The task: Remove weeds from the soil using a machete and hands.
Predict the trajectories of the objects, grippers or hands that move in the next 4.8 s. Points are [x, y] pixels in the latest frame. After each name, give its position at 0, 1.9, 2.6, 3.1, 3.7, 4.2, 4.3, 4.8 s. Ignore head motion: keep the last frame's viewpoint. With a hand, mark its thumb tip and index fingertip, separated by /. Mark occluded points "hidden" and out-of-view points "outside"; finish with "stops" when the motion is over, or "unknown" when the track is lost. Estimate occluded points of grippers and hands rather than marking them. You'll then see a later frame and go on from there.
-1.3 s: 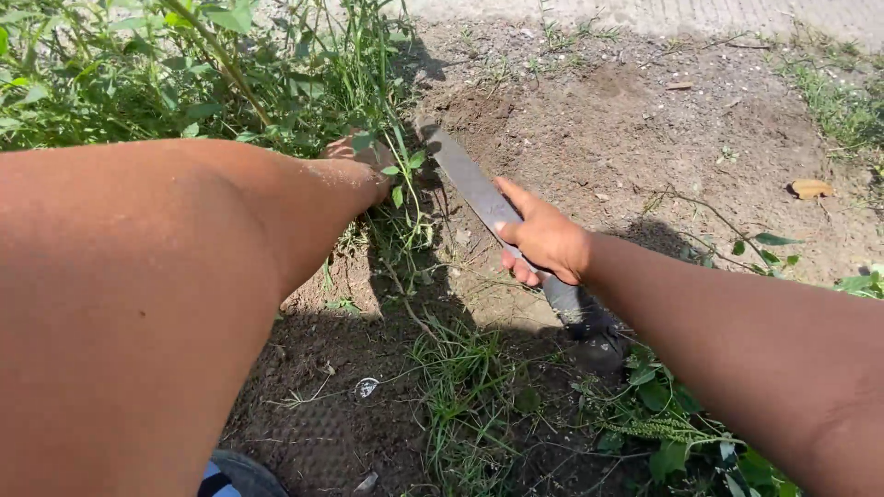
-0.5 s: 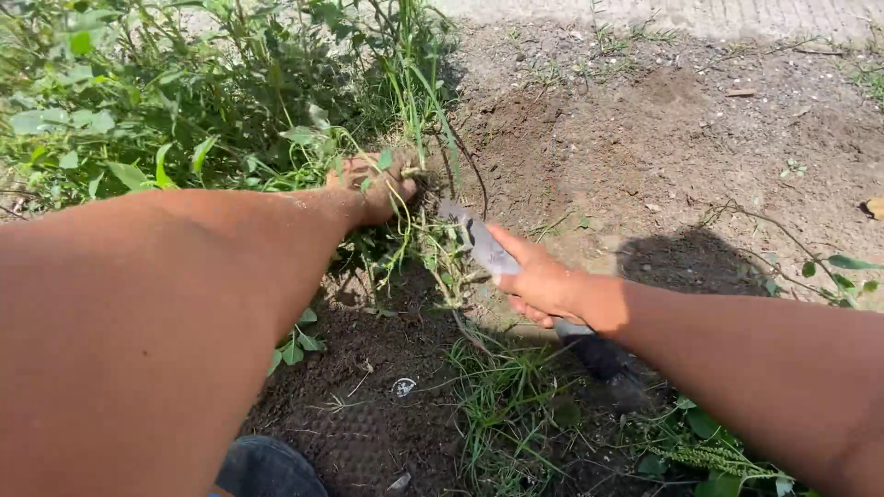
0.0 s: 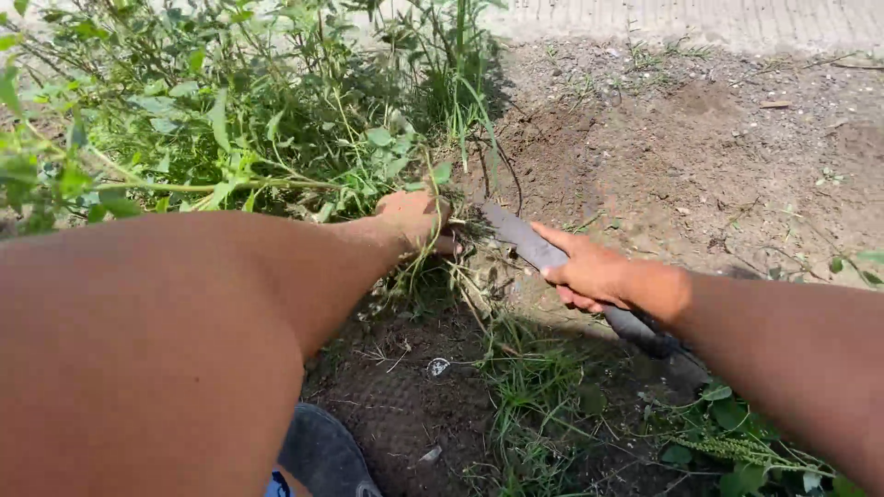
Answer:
machete with black-wrapped handle: [564, 266] [548, 262] [534, 243] [542, 252] [549, 228] [455, 251] [454, 254] [480, 250]
bunch of long leafy weeds: [407, 221] [415, 200] [381, 214] [383, 233] [328, 261] [156, 302] [123, 358] [208, 387]
left hand: [422, 230]/[406, 215] [408, 162]/[426, 156] [395, 198]/[391, 191] [403, 266]/[408, 256] [339, 227]/[335, 244] [176, 267]/[169, 256] [186, 267]/[181, 257] [300, 222]/[306, 225]
right hand: [543, 276]/[533, 222] [524, 272]/[513, 219] [516, 250]/[515, 194] [523, 254]/[519, 199] [525, 231]/[522, 173] [436, 265]/[408, 200] [434, 267]/[407, 200] [461, 254]/[447, 191]

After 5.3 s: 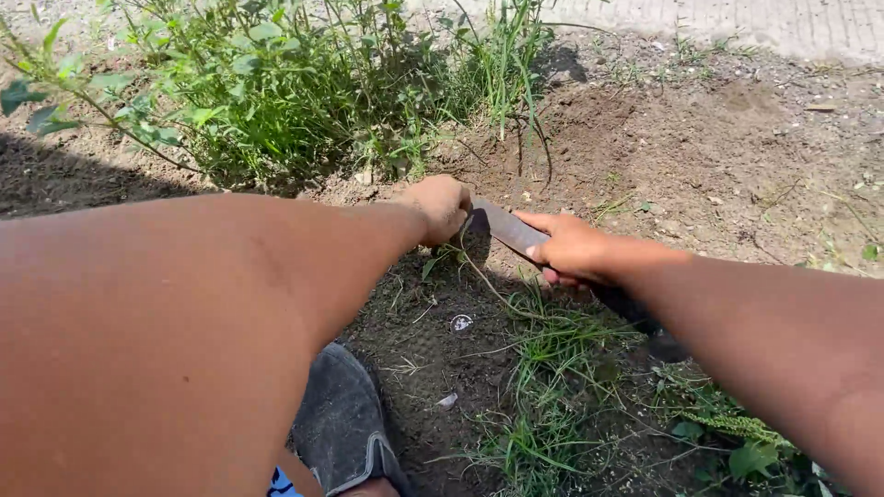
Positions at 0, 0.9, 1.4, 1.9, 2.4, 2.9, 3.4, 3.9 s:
machete with black-wrapped handle: [552, 257] [563, 213] [547, 237] [521, 231] [515, 230] [528, 232] [549, 223] [541, 234]
left hand: [458, 216]/[464, 213] [410, 191]/[404, 191] [411, 171]/[405, 199] [398, 195]/[392, 168] [380, 198]/[372, 201] [350, 193]/[332, 193] [373, 209]/[369, 212] [423, 219]/[411, 221]
right hand: [533, 253]/[518, 207] [544, 212]/[566, 168] [530, 239]/[537, 192] [507, 229]/[516, 183] [501, 233]/[502, 186] [508, 240]/[501, 193] [520, 238]/[527, 189] [523, 237]/[525, 188]

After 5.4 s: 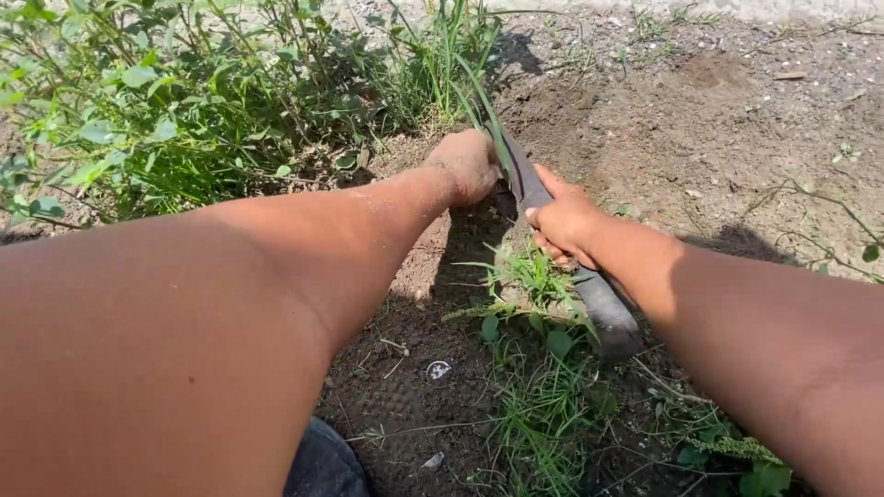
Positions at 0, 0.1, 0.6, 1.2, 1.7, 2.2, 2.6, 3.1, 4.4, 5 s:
machete with black-wrapped handle: [546, 224] [553, 215] [540, 228] [566, 218] [593, 197] [553, 223] [541, 253] [540, 282] [632, 126] [557, 152]
bunch of grassy weeds with roots: [453, 72] [453, 72] [415, 90] [401, 164] [402, 198] [419, 207] [409, 248] [418, 237] [438, 211] [429, 163]
left hand: [489, 172]/[489, 172] [495, 163]/[501, 160] [448, 133]/[448, 109] [423, 167]/[422, 169] [403, 192]/[411, 181] [435, 162]/[432, 179] [441, 219]/[435, 225] [455, 237]/[432, 225] [446, 233]/[454, 216] [438, 174]/[475, 135]
right hand: [541, 205]/[556, 157] [537, 209]/[543, 160] [523, 225]/[521, 177] [556, 219]/[556, 170] [563, 206]/[567, 160] [549, 207]/[567, 161] [535, 250]/[542, 204] [525, 265]/[524, 214] [609, 131]/[579, 98] [542, 152]/[545, 107]

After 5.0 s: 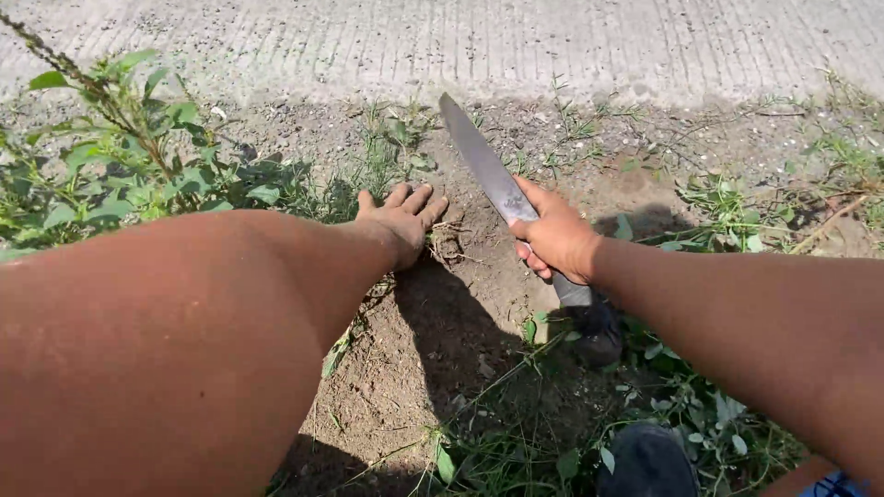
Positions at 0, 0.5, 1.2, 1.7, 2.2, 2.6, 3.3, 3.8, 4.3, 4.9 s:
machete with black-wrapped handle: [526, 225] [511, 288] [549, 223] [538, 234] [496, 282] [528, 227] [525, 217] [517, 264] [498, 279] [543, 230]
bunch of grassy weeds with roots: [394, 262] [367, 262] [346, 289] [328, 284] [348, 253] [361, 270] [348, 326] [371, 282] [351, 302] [357, 339]
left hand: [405, 247]/[442, 202] [376, 238]/[373, 236] [359, 254]/[359, 245] [354, 221]/[322, 235] [351, 198]/[334, 202] [382, 231]/[372, 213] [326, 277]/[310, 268] [383, 234]/[380, 207] [357, 252]/[348, 253] [391, 319]/[360, 315]
right hand: [511, 228]/[512, 177] [499, 271]/[493, 220] [518, 243]/[521, 192] [518, 240]/[517, 190] [483, 265]/[475, 215] [507, 221]/[502, 172] [503, 231]/[501, 178] [494, 272]/[464, 230] [477, 295]/[450, 246] [523, 237]/[518, 190]

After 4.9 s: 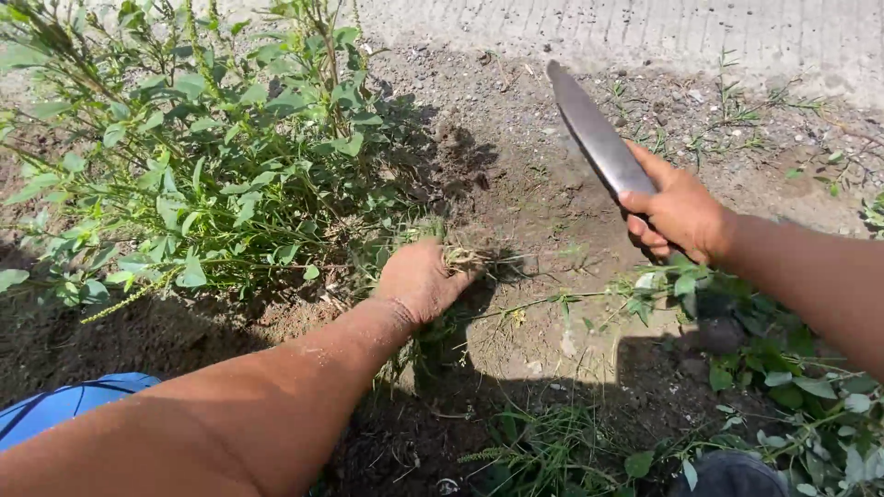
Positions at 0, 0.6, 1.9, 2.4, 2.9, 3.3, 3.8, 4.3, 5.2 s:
machete with black-wrapped handle: [639, 200] [625, 212] [603, 148] [565, 187] [563, 188] [553, 241] [530, 245] [545, 282] [542, 339]
bunch of grassy weeds with roots: [428, 290] [432, 262] [408, 276] [409, 304] [395, 286] [393, 315] [400, 287] [396, 281] [400, 319]
left hand: [464, 274]/[433, 267] [443, 224]/[432, 191] [404, 244]/[400, 225] [425, 281]/[422, 254] [391, 249]/[389, 222] [399, 302]/[395, 291] [396, 262]/[393, 222] [386, 254]/[381, 256] [403, 296]/[387, 303]
right hand: [616, 206]/[617, 154] [613, 224]/[586, 176] [575, 166]/[574, 99] [536, 219]/[525, 163] [540, 204]/[525, 150] [534, 249]/[506, 206] [510, 255]/[483, 217] [521, 264]/[502, 216] [527, 336]/[491, 289]

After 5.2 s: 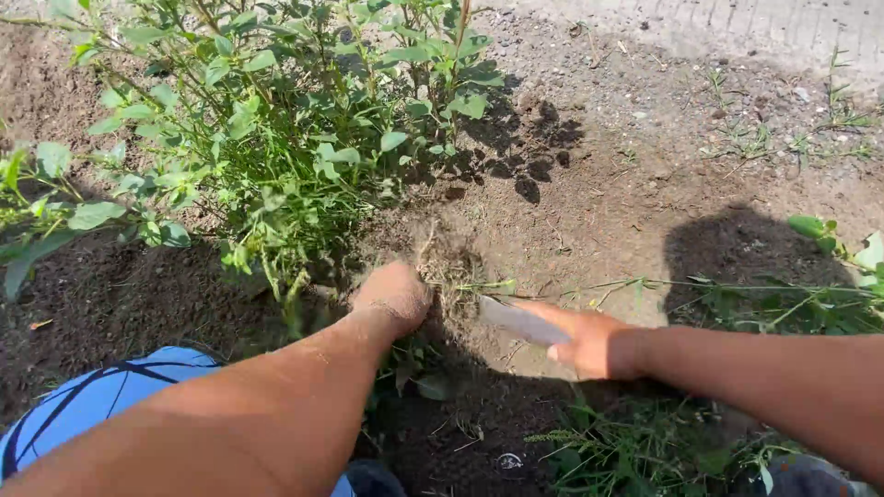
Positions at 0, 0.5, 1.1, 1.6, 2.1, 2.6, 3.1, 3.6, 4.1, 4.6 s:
machete with black-wrapped handle: [569, 341] [593, 297] [587, 195] [578, 272] [582, 231] [630, 175] [603, 193] [581, 259] [602, 219] [564, 234]
bunch of grassy weeds with roots: [421, 304] [463, 272] [389, 225] [412, 222] [407, 226] [395, 232] [369, 281] [412, 247] [392, 229] [391, 230]
left hand: [427, 280]/[409, 286] [454, 261]/[463, 241] [382, 215]/[394, 180] [405, 199]/[400, 190] [409, 204]/[405, 202] [393, 211]/[391, 209] [373, 270]/[376, 262] [415, 228]/[438, 188] [386, 221]/[381, 213] [385, 214]/[382, 215]
right hand: [552, 337]/[522, 284] [564, 299]/[539, 254] [576, 195]/[575, 138] [546, 269]/[532, 216] [561, 242]/[551, 190] [589, 196]/[601, 152] [572, 201]/[581, 141] [558, 259]/[550, 206] [569, 220]/[591, 168] [538, 234]/[554, 188]

